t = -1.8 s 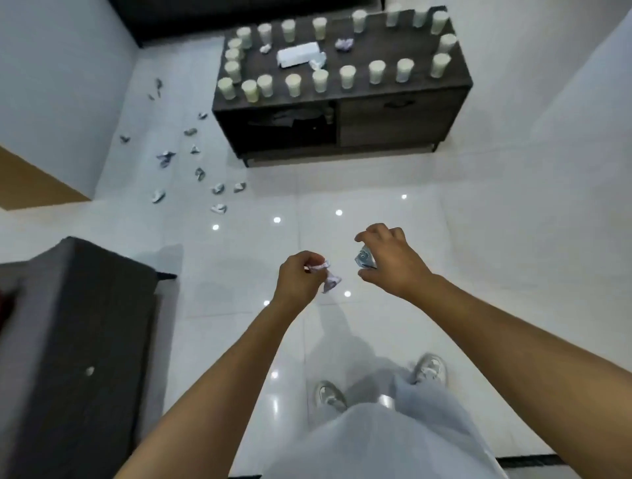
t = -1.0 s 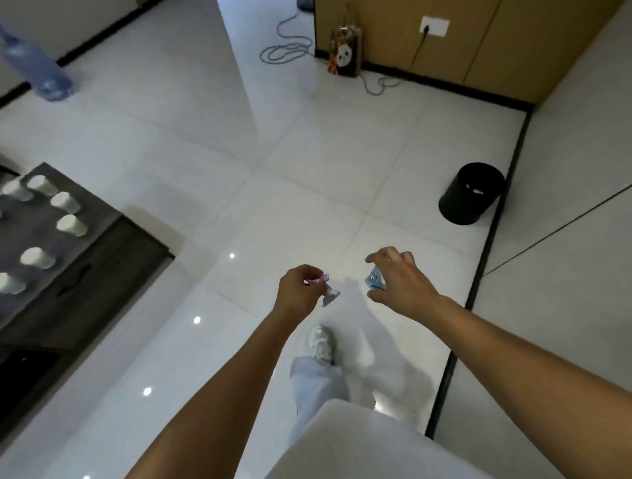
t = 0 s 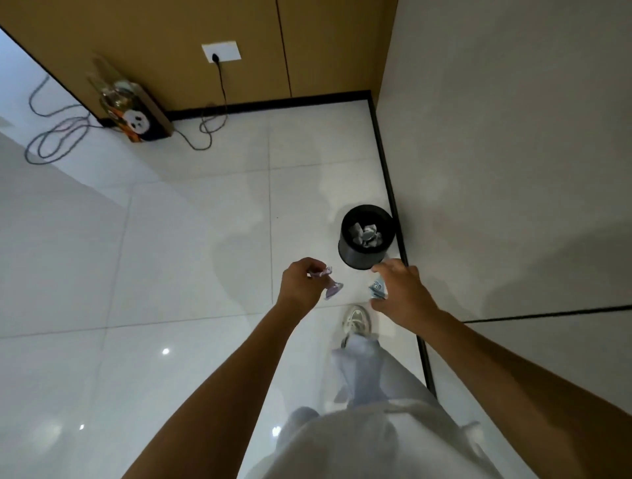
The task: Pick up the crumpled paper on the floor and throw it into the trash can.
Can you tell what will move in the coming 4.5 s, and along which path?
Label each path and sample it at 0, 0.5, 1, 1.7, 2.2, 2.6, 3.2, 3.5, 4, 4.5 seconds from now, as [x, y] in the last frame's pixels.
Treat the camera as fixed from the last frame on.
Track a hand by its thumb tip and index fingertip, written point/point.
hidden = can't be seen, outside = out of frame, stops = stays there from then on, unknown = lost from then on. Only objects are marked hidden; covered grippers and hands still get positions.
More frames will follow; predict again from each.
crumpled purple paper: [329, 283] [347, 217] [354, 207] hidden hidden hidden hidden hidden hidden hidden
crumpled blue patterned paper: [378, 288] [384, 226] [371, 193] hidden hidden hidden hidden hidden hidden hidden
left hand: [326, 282]/[327, 276] [346, 211]/[345, 209] [355, 203]/[354, 203] [356, 183]/[353, 183] [299, 183]/[294, 180] [208, 295]/[199, 292] outside outside unknown
right hand: [371, 298]/[372, 267] [377, 230]/[382, 213] [374, 212]/[383, 201] [379, 190]/[387, 181] [317, 180]/[307, 163] [225, 275]/[199, 260] outside outside unknown

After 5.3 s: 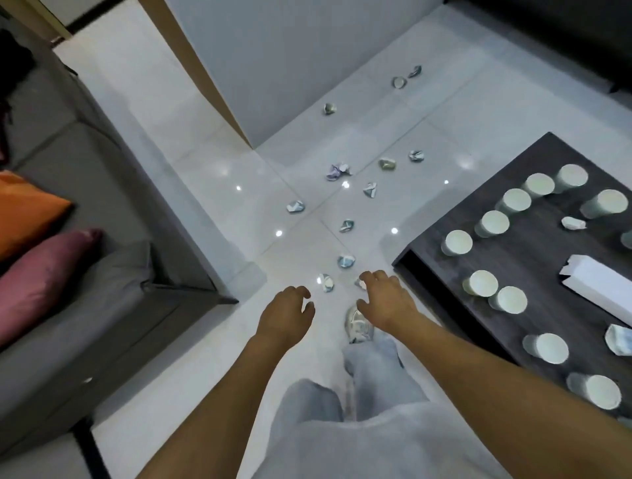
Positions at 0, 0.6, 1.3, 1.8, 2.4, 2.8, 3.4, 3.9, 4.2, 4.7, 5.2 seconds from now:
crumpled blue and white paper: [327, 282] [327, 282] [327, 282] [322, 279] [326, 253] [324, 256] [321, 259] [325, 240] [325, 227] [346, 292] outside
crumpled blue and white paper: [360, 284] [360, 284] [360, 284] [360, 284] [360, 284] [358, 283] [355, 280] [352, 254] [344, 242] [365, 329] outside
left hand: [310, 297]/[307, 290] [306, 253]/[307, 253] [292, 259]/[293, 257] [316, 264]/[318, 261] [327, 260]/[329, 255] [324, 259]/[325, 254] [321, 261]/[320, 259] [322, 243]/[324, 241] [322, 230]/[322, 227] [336, 298]/[339, 296] outside
right hand: [359, 298]/[362, 277] [350, 259]/[357, 247] [318, 278]/[325, 268] [323, 284]/[326, 272] [322, 262]/[333, 245] [348, 272]/[358, 261] [353, 281]/[356, 274] [350, 256]/[353, 248] [341, 244]/[348, 232] [354, 333]/[379, 321] outside

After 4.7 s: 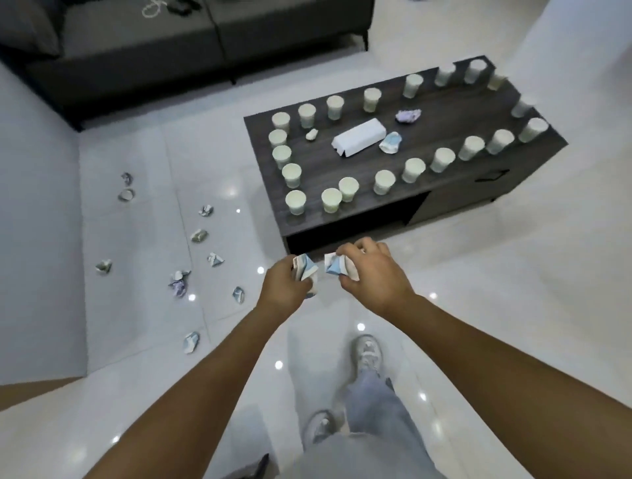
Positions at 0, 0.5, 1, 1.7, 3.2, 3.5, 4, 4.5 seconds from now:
crumpled blue and white paper: [305, 271] outside outside outside outside outside outside hidden
crumpled blue and white paper: [340, 265] outside outside outside outside outside outside hidden
left hand: [307, 278]/[306, 273] outside outside outside outside outside outside outside
right hand: [340, 271]/[336, 249] outside outside outside outside outside outside outside

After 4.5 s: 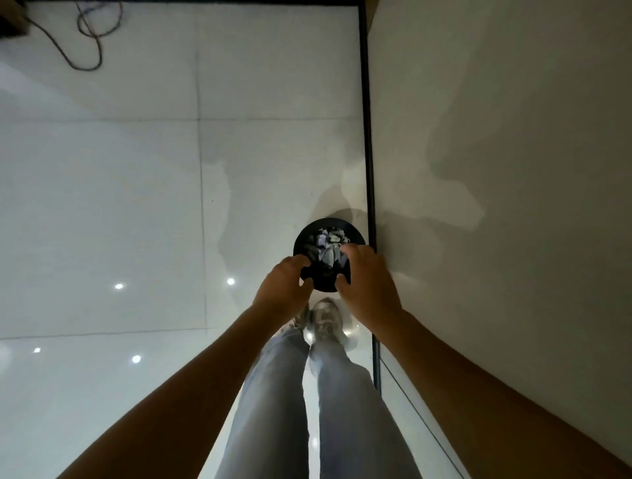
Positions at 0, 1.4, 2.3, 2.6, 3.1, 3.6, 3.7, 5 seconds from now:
left hand: [311, 274]/[309, 257] outside outside outside outside outside outside outside
right hand: [338, 273]/[342, 243] outside outside outside outside outside outside outside

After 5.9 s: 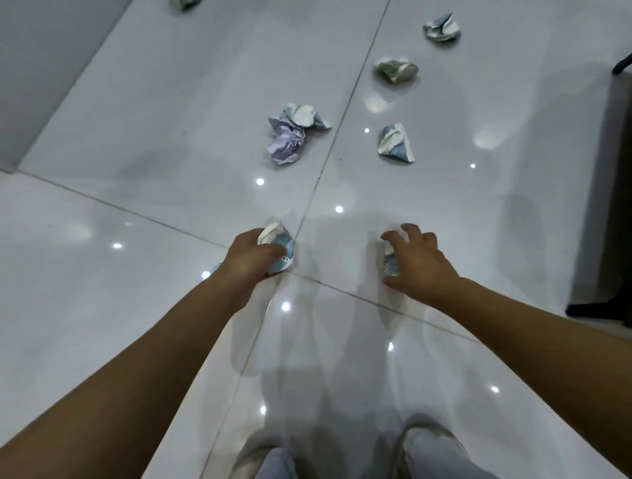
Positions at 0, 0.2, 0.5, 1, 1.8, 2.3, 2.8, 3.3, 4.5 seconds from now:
crumpled blue and white paper: [278, 247] [256, 251] [258, 244] [272, 70] hidden hidden hidden hidden hidden
crumpled blue and white paper: [391, 260] [387, 272] [381, 267] [487, 149] hidden hidden hidden hidden hidden
left hand: [285, 252]/[286, 242] [266, 258]/[266, 248] [272, 250]/[269, 240] [284, 112]/[296, 78] unknown
right hand: [384, 277]/[383, 234] [384, 283]/[378, 254] [375, 276]/[372, 248] [459, 181]/[452, 98] unknown

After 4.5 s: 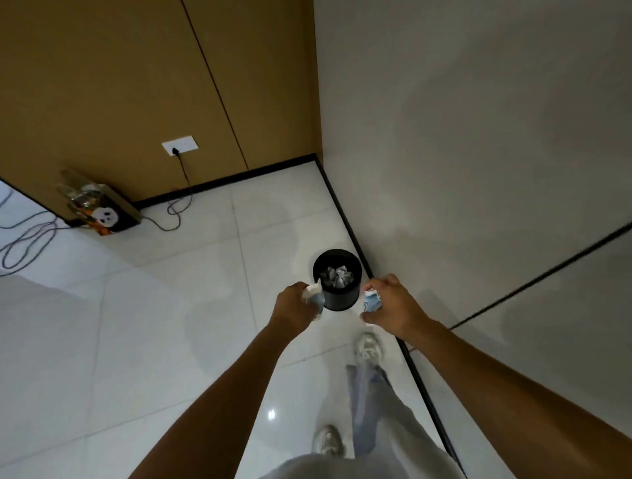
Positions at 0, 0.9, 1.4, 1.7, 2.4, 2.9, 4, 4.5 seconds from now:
crumpled blue and white paper: [314, 296] [309, 239] [333, 232] hidden hidden hidden hidden hidden
crumpled blue and white paper: [371, 301] [328, 231] hidden hidden hidden hidden hidden hidden
left hand: [318, 304]/[314, 297] [311, 240]/[309, 239] [335, 240]/[327, 240] [310, 231]/[304, 231] [202, 390]/[190, 399] outside unknown
right hand: [362, 319]/[365, 291] [333, 237]/[337, 225] [346, 233]/[349, 226] [324, 225]/[325, 216] [213, 373]/[194, 376] outside unknown

